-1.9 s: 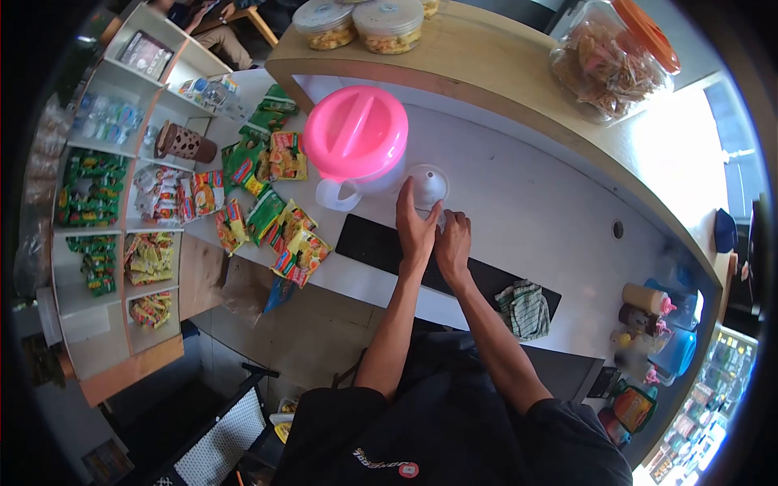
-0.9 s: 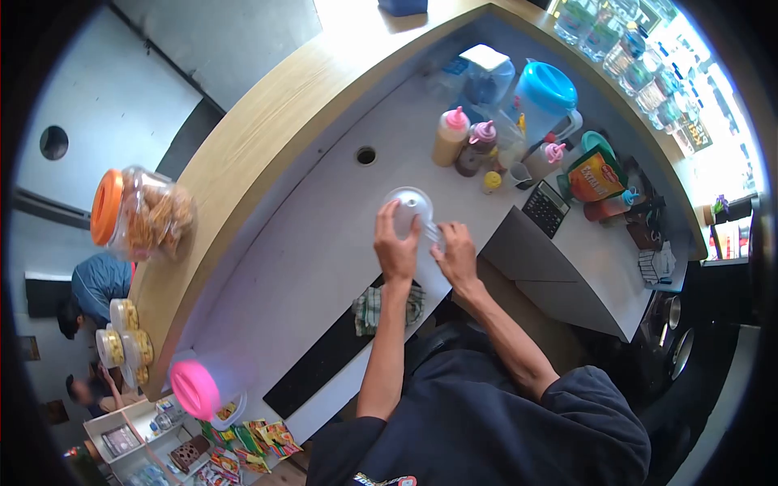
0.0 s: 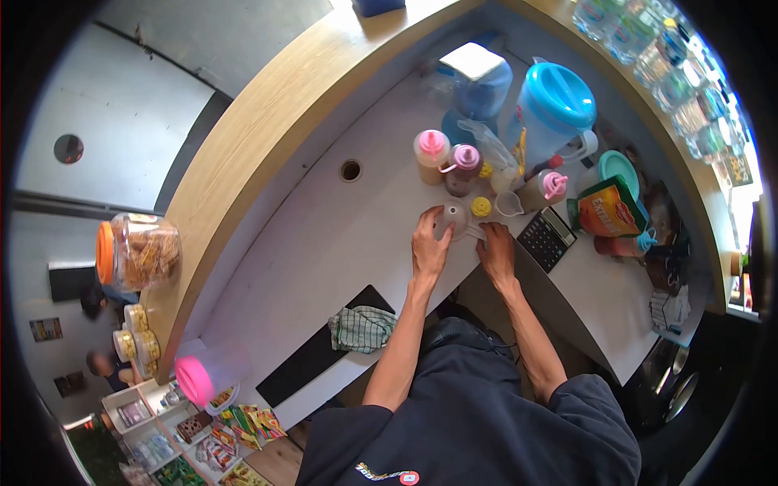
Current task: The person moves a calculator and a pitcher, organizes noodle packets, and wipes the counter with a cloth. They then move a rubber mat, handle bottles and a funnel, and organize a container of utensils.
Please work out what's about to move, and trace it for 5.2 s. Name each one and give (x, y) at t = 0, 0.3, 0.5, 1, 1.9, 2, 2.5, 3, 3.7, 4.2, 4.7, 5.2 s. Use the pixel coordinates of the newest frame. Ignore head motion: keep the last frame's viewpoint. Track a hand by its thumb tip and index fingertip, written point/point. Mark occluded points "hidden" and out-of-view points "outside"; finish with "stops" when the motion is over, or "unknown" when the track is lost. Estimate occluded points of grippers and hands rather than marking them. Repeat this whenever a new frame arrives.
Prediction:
pitcher with pink lid: (204, 378) (204, 378) (204, 378) (204, 378) (204, 373) (203, 376) (210, 384) (250, 315) (376, 185) (382, 178) (386, 176) (392, 177)
left hand: (451, 225)/(441, 207) (398, 258)/(391, 247) (324, 302)/(321, 294) (247, 403)/(241, 411) (216, 395)/(197, 398) (213, 398)/(197, 399) (225, 409)/(206, 409) (261, 361)/(228, 345) (372, 229)/(330, 197) (381, 221)/(329, 191) (381, 237)/(335, 210) (352, 324)/(344, 309)
right hand: (481, 244)/(482, 225) (464, 255)/(464, 240) (409, 277)/(403, 265) (256, 362)/(243, 345) (217, 392)/(190, 358) (216, 393)/(189, 361) (225, 407)/(192, 369) (268, 363)/(240, 287) (386, 235)/(394, 158) (391, 223)/(398, 149) (401, 225)/(419, 171) (389, 276)/(391, 261)

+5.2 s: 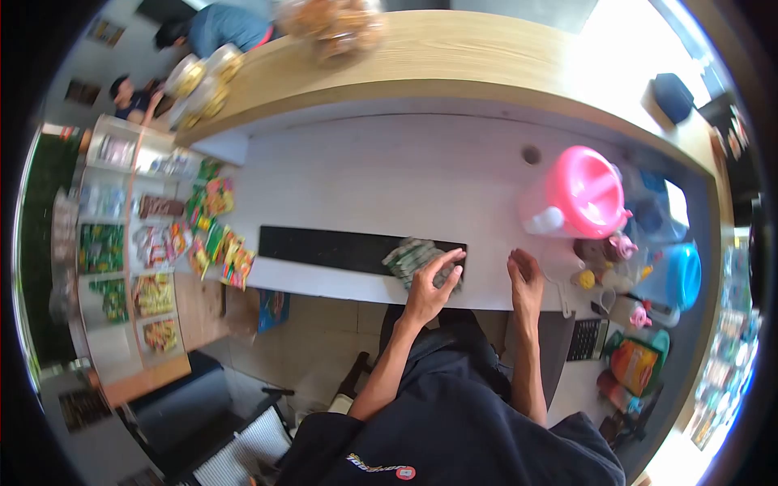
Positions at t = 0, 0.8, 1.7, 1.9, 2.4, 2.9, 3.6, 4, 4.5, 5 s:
yellow noodle packets: (233, 260) (233, 260) (233, 260) (235, 258) (228, 253) (206, 256) (180, 233) (182, 235) (187, 241) (187, 241)
left hand: (460, 269)/(459, 251) (263, 341)/(266, 333) (236, 283)/(234, 279) (236, 278)/(240, 278) (221, 261)/(226, 260) (200, 265)/(205, 264) (176, 241)/(178, 242) (181, 253)/(181, 255) (221, 250)/(202, 235) (202, 247)/(185, 236)
right hand: (510, 261)/(515, 251) (295, 327)/(302, 314) (242, 266)/(248, 248) (240, 261)/(243, 250) (228, 245)/(235, 233) (204, 251)/(213, 236) (179, 233)/(181, 215) (185, 222)/(183, 208) (214, 209)/(229, 186) (204, 203)/(230, 190)

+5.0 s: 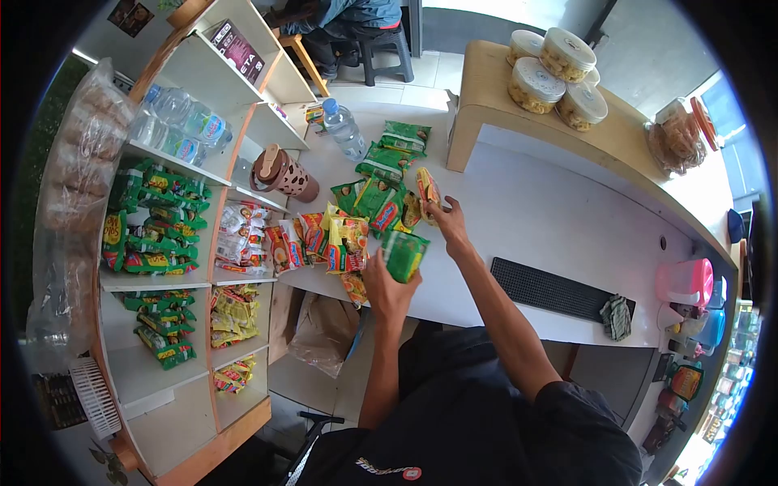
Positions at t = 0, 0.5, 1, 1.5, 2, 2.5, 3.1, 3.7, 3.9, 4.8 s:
green noodle packet: (404, 254) (334, 202) (342, 206) stops
orange-yellow noodle packet: (428, 193) (372, 194) (385, 198) stops
green checkered cloth: (616, 316) (616, 316) (616, 316) (616, 316) (616, 316) (616, 316) (615, 318) (628, 295) (639, 281) (652, 237)
left hand: (414, 271)/(379, 246) (351, 214)/(313, 205) (357, 218)/(331, 206) (423, 270)/(415, 254) (515, 327)/(514, 320) (563, 342)/(567, 332) (573, 313)/(579, 296) (571, 310)/(576, 287) (572, 311)/(576, 287) unknown
right hand: (422, 204)/(446, 197) (364, 215)/(393, 186) (378, 218)/(403, 193) (424, 248)/(430, 237) (548, 346)/(547, 338) (601, 385)/(600, 377) (609, 331)/(630, 310) (633, 307)/(643, 292) (641, 285)/(652, 274) (650, 233)/(660, 223)

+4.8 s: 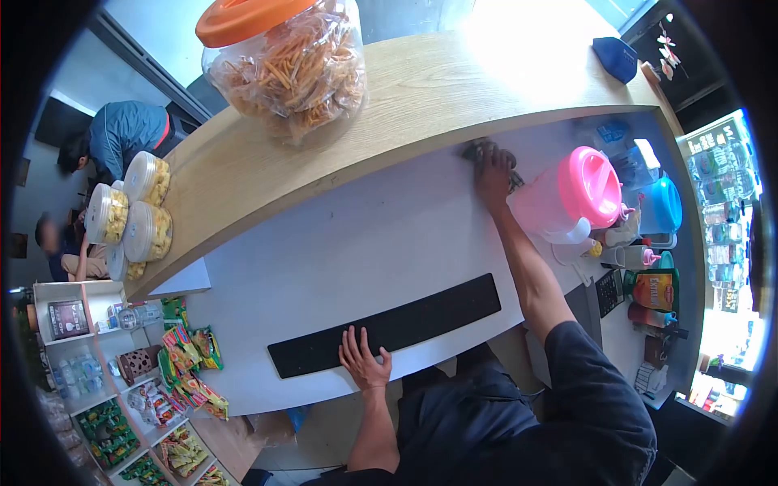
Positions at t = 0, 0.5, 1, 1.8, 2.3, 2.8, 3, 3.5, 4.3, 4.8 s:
green checkered cloth: (490, 160) (490, 165) (516, 158) (543, 282) (515, 260) (369, 289) (421, 232) (378, 200) (479, 184) (295, 255)
right hand: (475, 163)/(482, 141) (475, 167)/(483, 146) (494, 141)/(513, 130) (531, 291)/(543, 266) (501, 267)/(514, 244) (369, 312)/(346, 290) (412, 253)/(400, 228) (357, 215)/(361, 186) (461, 191)/(469, 165) (284, 281)/(267, 256)

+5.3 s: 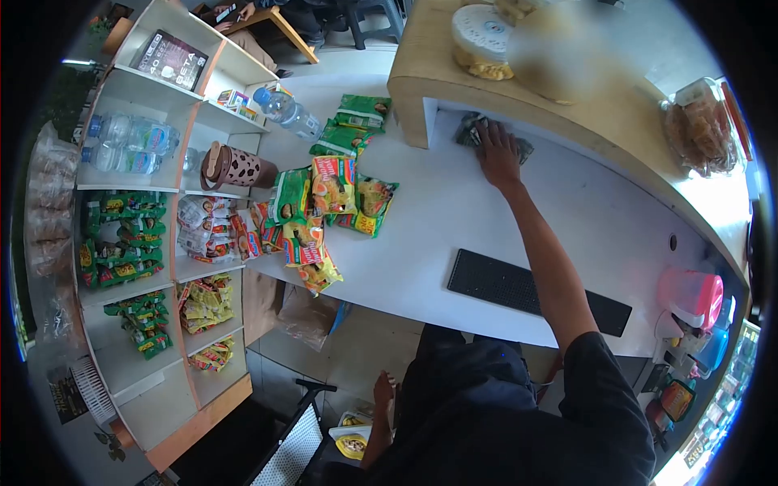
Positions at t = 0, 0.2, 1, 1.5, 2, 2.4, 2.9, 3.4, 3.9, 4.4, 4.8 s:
green checkered cloth: (492, 139) (452, 174) (491, 325) (599, 346) (630, 330) (627, 331) (633, 330) (609, 301) (624, 295) (561, 332) (617, 344)
long black rubber mat: (541, 294) (541, 294) (541, 294) (541, 294) (541, 294) (542, 285) (545, 285) (519, 302) (489, 301) (506, 288) (548, 291)
left hand: (380, 369)/(390, 372) (391, 381)/(397, 383) (414, 370)/(411, 368) (426, 359)/(424, 355) (431, 359)/(429, 355) (587, 335)/(605, 304) (596, 326)/(624, 304) (589, 348)/(590, 318) (557, 346)/(550, 303) (578, 335)/(574, 292) (619, 328)/(633, 295)
right hand: (475, 151)/(476, 122) (440, 192)/(436, 160) (492, 342)/(475, 325) (590, 357)/(599, 338) (617, 328)/(638, 321) (613, 336)/(631, 322) (624, 331)/(639, 321) (592, 308)/(612, 290) (610, 304)/(627, 285) (551, 349)/(554, 333) (602, 352)/(621, 335)

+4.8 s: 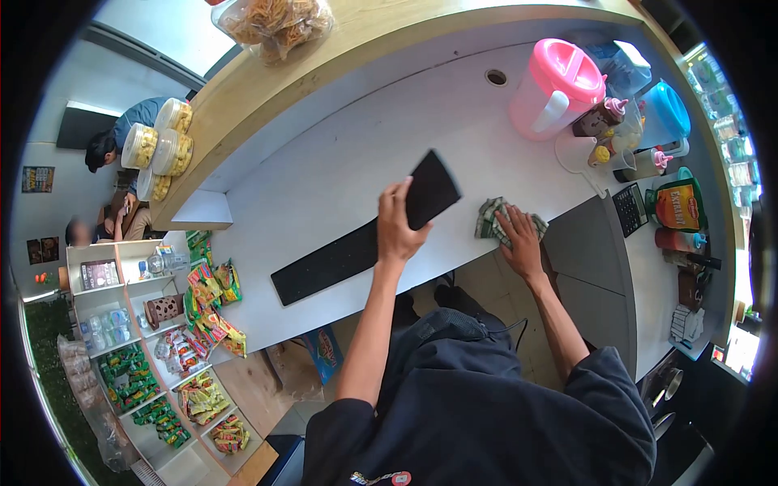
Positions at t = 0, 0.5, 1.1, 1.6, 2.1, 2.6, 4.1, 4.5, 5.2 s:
green checkered cloth: (508, 222) (515, 226) (457, 265) (330, 295) (289, 278) (267, 279) (421, 277) (472, 233) (490, 220)
long black rubber mat: (368, 243) (380, 243) (387, 238) (380, 241) (400, 230) (363, 248) (381, 235) stops
left hand: (438, 217)/(409, 178) (440, 234)/(422, 201) (287, 287)/(281, 290) (299, 270)/(282, 258) (317, 272)/(300, 266) (277, 277)/(264, 274) (292, 299)/(279, 288) stops
right hand: (503, 244)/(497, 212) (505, 244)/(509, 212) (460, 285)/(446, 258) (355, 317)/(338, 291) (291, 295)/(273, 273) (274, 316)/(266, 295) (423, 291)/(406, 269) (466, 251)/(475, 228) (490, 241)/(496, 213)

